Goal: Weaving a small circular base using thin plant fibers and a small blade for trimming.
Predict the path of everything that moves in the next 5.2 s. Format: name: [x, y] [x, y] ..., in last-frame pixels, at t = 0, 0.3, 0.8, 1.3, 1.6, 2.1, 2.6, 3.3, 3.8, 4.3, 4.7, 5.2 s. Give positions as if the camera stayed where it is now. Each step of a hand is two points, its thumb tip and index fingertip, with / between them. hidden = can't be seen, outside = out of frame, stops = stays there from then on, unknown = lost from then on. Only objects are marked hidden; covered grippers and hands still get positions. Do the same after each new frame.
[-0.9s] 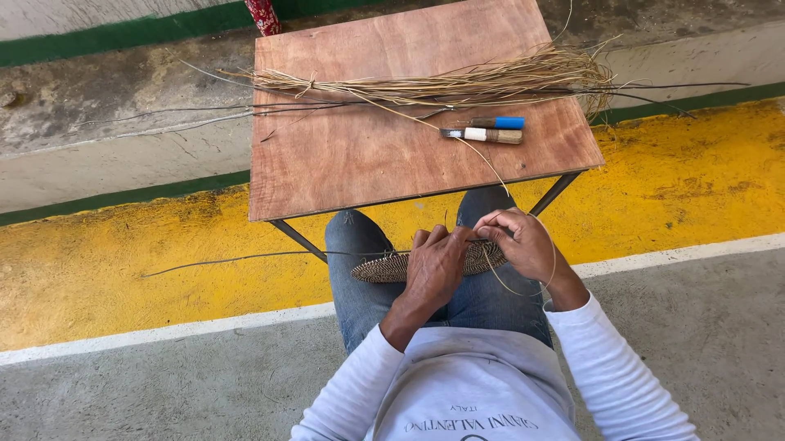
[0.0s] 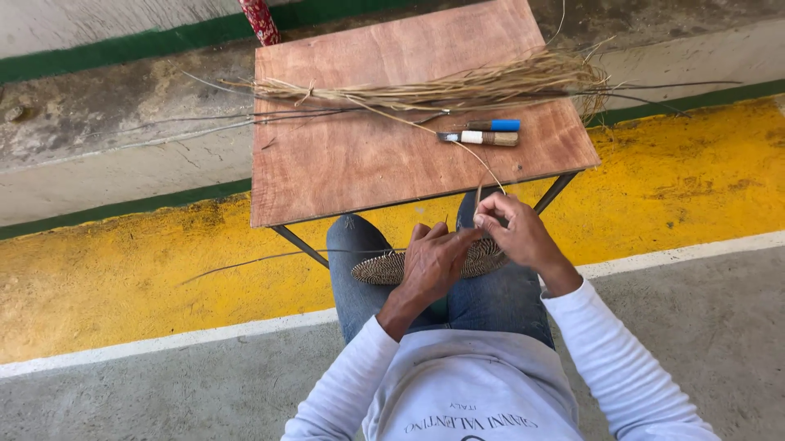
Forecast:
tan weaving fiber strand: [480, 202] [471, 209] [484, 215] [520, 218] [503, 195] [494, 191] [483, 183] [464, 214] [505, 235] [496, 262] [500, 251] [499, 206]
long dark core fiber: [300, 251] [299, 241] [300, 247] [282, 251] [287, 249] [282, 248] [281, 247] [278, 258] [286, 253] [284, 253] [285, 255] [289, 247]
left hand: [468, 251]/[480, 233] [463, 241]/[480, 226] [464, 244]/[480, 226] [465, 247]/[478, 229] [464, 240]/[464, 225] [461, 243]/[462, 235] [460, 237]/[472, 220] [456, 239]/[472, 218] [457, 240]/[463, 220] [457, 239]/[456, 231] [460, 239]/[458, 231] [463, 235]/[461, 230]
right hand: [478, 217]/[481, 215] [489, 219]/[485, 211] [500, 247]/[494, 220] [494, 227]/[483, 222] [508, 219]/[499, 200] [477, 226]/[474, 222] [483, 227]/[482, 217] [576, 252]/[588, 251] [471, 208]/[465, 207] [471, 212]/[465, 215] [467, 225]/[463, 225] [472, 226]/[474, 213]

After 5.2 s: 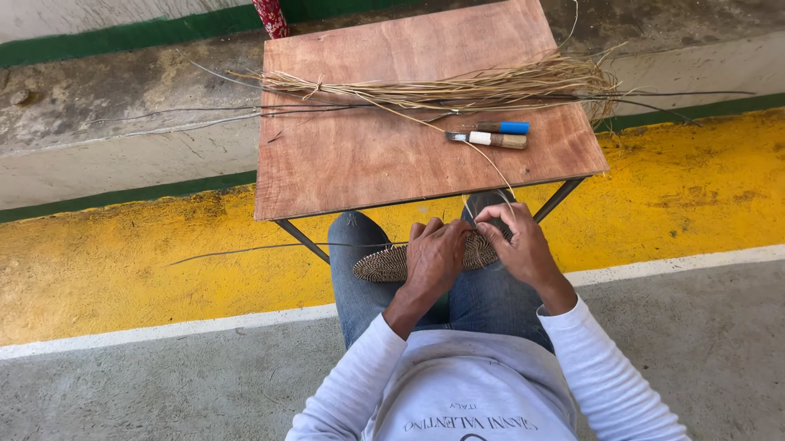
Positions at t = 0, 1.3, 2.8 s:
tan weaving fiber strand: [505, 207] [497, 206] [470, 190]
long dark core fiber: [294, 244] [279, 249] [293, 248]
left hand: [468, 235]/[467, 231] [464, 234]/[474, 216] [467, 234]/[472, 223]

